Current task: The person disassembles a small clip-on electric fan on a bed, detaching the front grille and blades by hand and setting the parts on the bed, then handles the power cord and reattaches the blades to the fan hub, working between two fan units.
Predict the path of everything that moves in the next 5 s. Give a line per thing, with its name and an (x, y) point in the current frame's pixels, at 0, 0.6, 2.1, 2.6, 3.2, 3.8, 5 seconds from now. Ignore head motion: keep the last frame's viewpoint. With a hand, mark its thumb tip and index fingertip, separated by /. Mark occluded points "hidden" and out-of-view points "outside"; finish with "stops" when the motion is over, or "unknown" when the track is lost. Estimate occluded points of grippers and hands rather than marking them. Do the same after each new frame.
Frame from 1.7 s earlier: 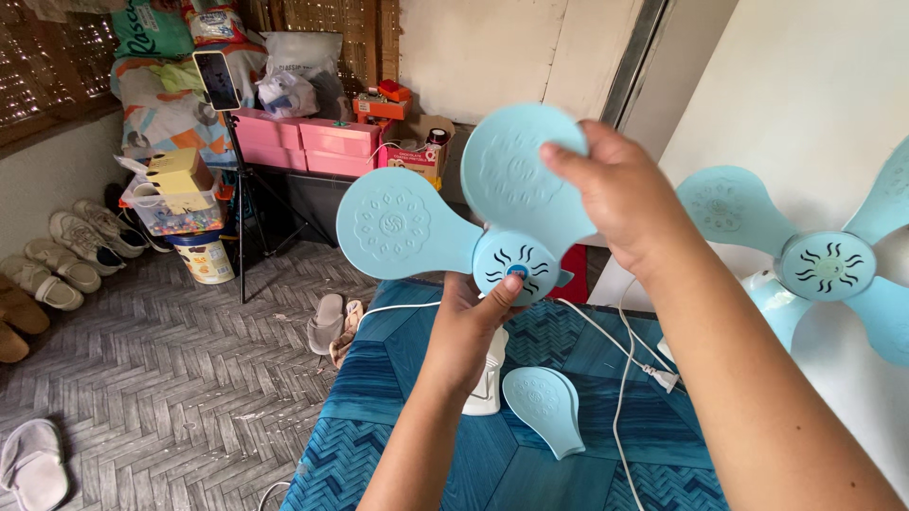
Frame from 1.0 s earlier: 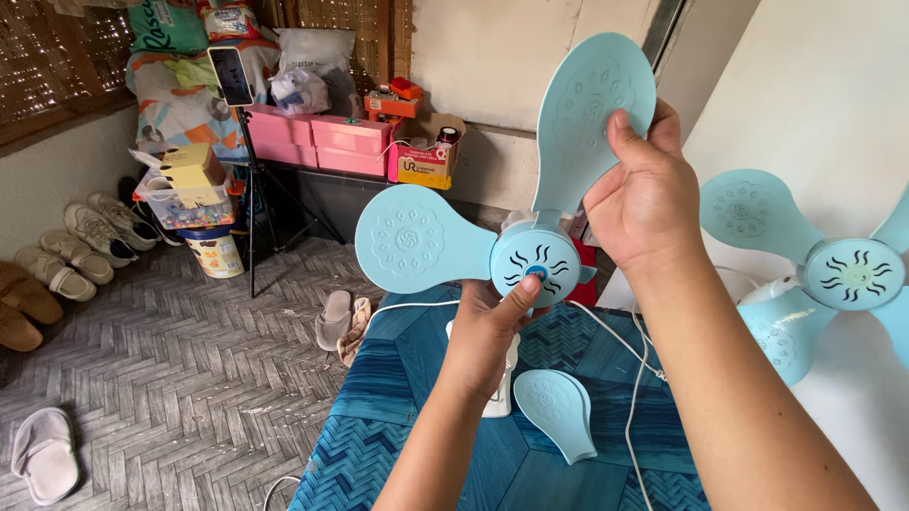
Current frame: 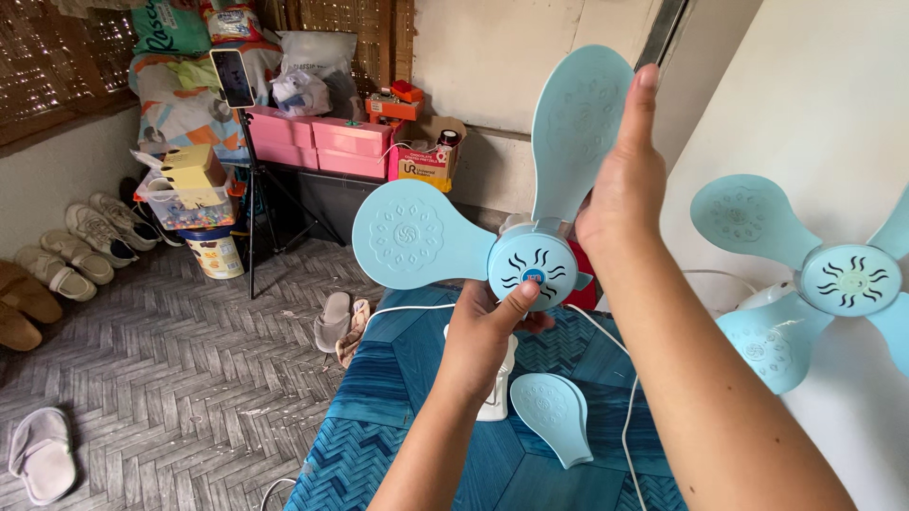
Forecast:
light blue fan blade: (579, 128) (562, 136) (588, 138) (574, 137) (600, 144) (656, 264) (520, 359)
light blue fan blade: (550, 414) (550, 414) (550, 414) (550, 414) (550, 414) (549, 404) (682, 223)
left hand: (532, 279)/(527, 271) (523, 277)/(524, 265) (542, 280)/(533, 266) (541, 282)/(527, 286) (536, 280)/(521, 262) (547, 296)/(517, 264) (538, 289)/(501, 261)
right hand: (650, 75)/(600, 94) (601, 106)/(570, 153) (722, 21)/(647, 84) (648, 58)/(603, 124) (683, 151)/(633, 161) (552, 394)/(564, 380) (685, 238)/(693, 209)

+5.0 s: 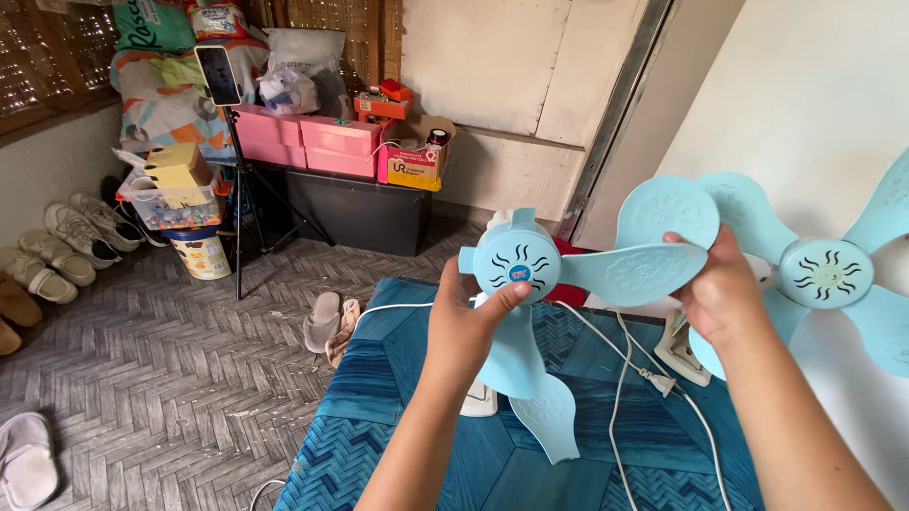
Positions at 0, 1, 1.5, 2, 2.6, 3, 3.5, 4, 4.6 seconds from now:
light blue fan blade: (511, 355) (426, 339) (428, 339) (427, 339) (428, 341) (433, 343) (433, 342) (428, 336) (420, 337)
light blue fan blade: (668, 220) (611, 139) (600, 149) (607, 157) (597, 155) (593, 158) (584, 159) (604, 162) (607, 162)
left hand: (528, 286)/(492, 259) (522, 280)/(480, 251) (524, 280)/(483, 250) (527, 282)/(486, 244) (528, 280)/(489, 245) (533, 280)/(492, 245) (535, 280)/(497, 252) (539, 281)/(488, 236) (555, 321)/(478, 255)
right hand: (670, 236)/(678, 207) (637, 132)/(625, 120) (622, 146)/(614, 130) (709, 113)/(651, 119) (698, 104)/(629, 144) (702, 106)/(632, 138) (687, 107)/(621, 139) (708, 142)/(634, 172) (553, 402)/(571, 388)

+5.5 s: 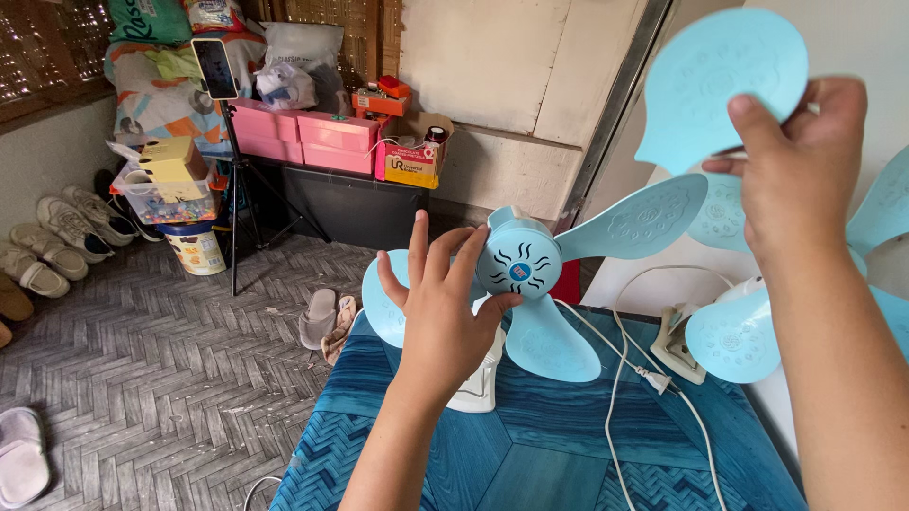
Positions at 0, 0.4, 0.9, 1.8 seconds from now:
light blue fan blade: (389, 295) (385, 278) (431, 183) (425, 193)
light blue fan blade: (639, 221) (618, 248) (594, 321) (607, 319)
light blue fan blade: (721, 85) (599, 146) (586, 242) (636, 158)
left hand: (519, 303)/(486, 233) (512, 303)/(490, 232) (497, 282)/(464, 282) (532, 279)/(494, 269)
right hand: (740, 100)/(789, 92) (607, 151)/(646, 129) (595, 250)/(627, 237) (662, 161)/(657, 161)

